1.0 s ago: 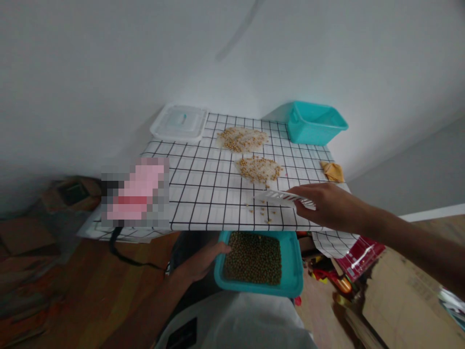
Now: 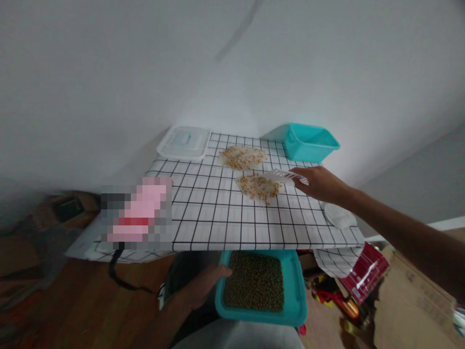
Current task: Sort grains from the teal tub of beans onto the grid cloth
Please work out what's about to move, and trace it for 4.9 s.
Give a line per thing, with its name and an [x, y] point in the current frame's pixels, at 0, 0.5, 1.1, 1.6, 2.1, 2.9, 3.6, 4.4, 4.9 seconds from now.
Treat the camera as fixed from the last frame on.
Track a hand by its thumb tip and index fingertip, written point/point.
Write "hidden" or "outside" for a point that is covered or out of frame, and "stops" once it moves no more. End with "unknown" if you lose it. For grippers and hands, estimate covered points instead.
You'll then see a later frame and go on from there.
white slotted plastic scraper: [283, 177] [264, 168] [259, 178] [254, 172] [249, 193] [241, 233] [312, 212] [288, 212] [307, 186]
teal tub of green beans: [262, 285] [259, 286] [259, 286] [255, 284] [253, 284] [251, 285] [261, 281] [264, 285] [264, 286]
right hand: [297, 181]/[289, 174] [276, 169]/[268, 165] [273, 178]/[264, 177] [267, 175]/[258, 172] [268, 186]/[254, 188] [262, 230]/[247, 230] [329, 214]/[318, 203] [305, 219]/[295, 211] [317, 183]/[313, 180]

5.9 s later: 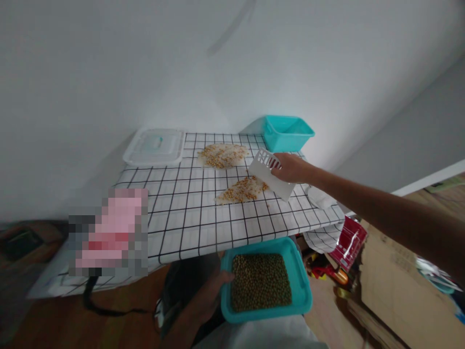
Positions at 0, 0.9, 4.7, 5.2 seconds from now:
white slotted plastic scraper: [270, 174] [262, 171] [282, 176] [323, 217]
teal tub of green beans: [266, 280] [269, 273] [264, 278] [287, 270]
left hand: [236, 274]/[243, 259] [240, 265]/[246, 252] [234, 271]/[240, 257] [256, 261]/[261, 248]
right hand: [275, 170]/[271, 166] [271, 170]/[267, 168] [284, 170]/[285, 166] [328, 213]/[327, 209]

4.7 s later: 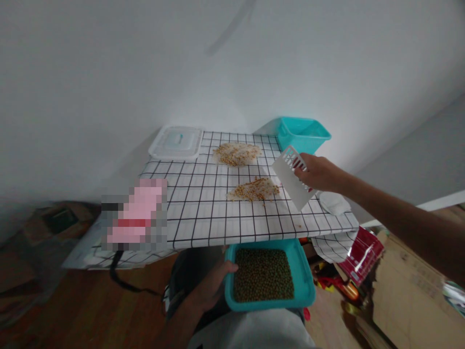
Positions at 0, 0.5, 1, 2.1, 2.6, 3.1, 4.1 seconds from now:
white slotted plastic scraper: [294, 176] [334, 221] [319, 204] [309, 214] [302, 236] [305, 208] [283, 233]
teal tub of green beans: [269, 275] [292, 270] [282, 270] [276, 274] [274, 273] [273, 273] hidden
left hand: [240, 264]/[247, 252] [262, 258]/[267, 246] [253, 260]/[259, 248] [245, 264]/[254, 255] [245, 263]/[253, 252] [244, 266]/[251, 251] unknown
right hand: [296, 171]/[297, 167] [340, 217]/[339, 213] [331, 207]/[326, 199] [321, 217]/[316, 211] [318, 237]/[312, 231] [310, 203]/[312, 201] [302, 241]/[293, 235]

